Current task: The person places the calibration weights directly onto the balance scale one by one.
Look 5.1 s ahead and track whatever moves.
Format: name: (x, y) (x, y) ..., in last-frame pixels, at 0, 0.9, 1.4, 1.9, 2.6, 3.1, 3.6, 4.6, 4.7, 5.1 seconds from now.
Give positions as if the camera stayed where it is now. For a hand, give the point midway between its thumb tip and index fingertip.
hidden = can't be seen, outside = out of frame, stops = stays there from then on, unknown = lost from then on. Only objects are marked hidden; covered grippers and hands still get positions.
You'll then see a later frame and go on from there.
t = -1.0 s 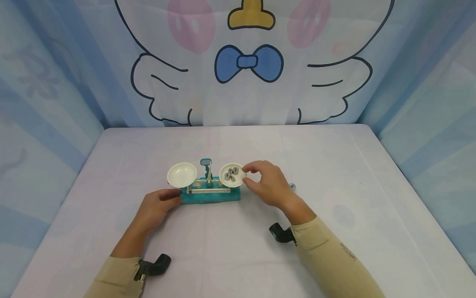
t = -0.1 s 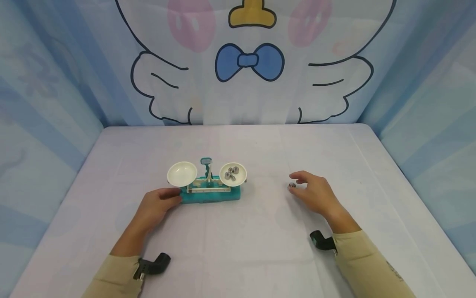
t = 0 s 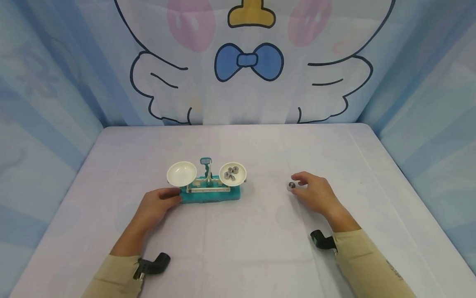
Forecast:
small silver calibration weight: (292, 185) (291, 185) (286, 178) (256, 166) (206, 161) (186, 166) (186, 169) stops
right hand: (293, 182) (292, 184) (287, 177) (257, 165) (207, 160) (187, 164) (187, 166) (190, 164) (192, 163) (205, 158)

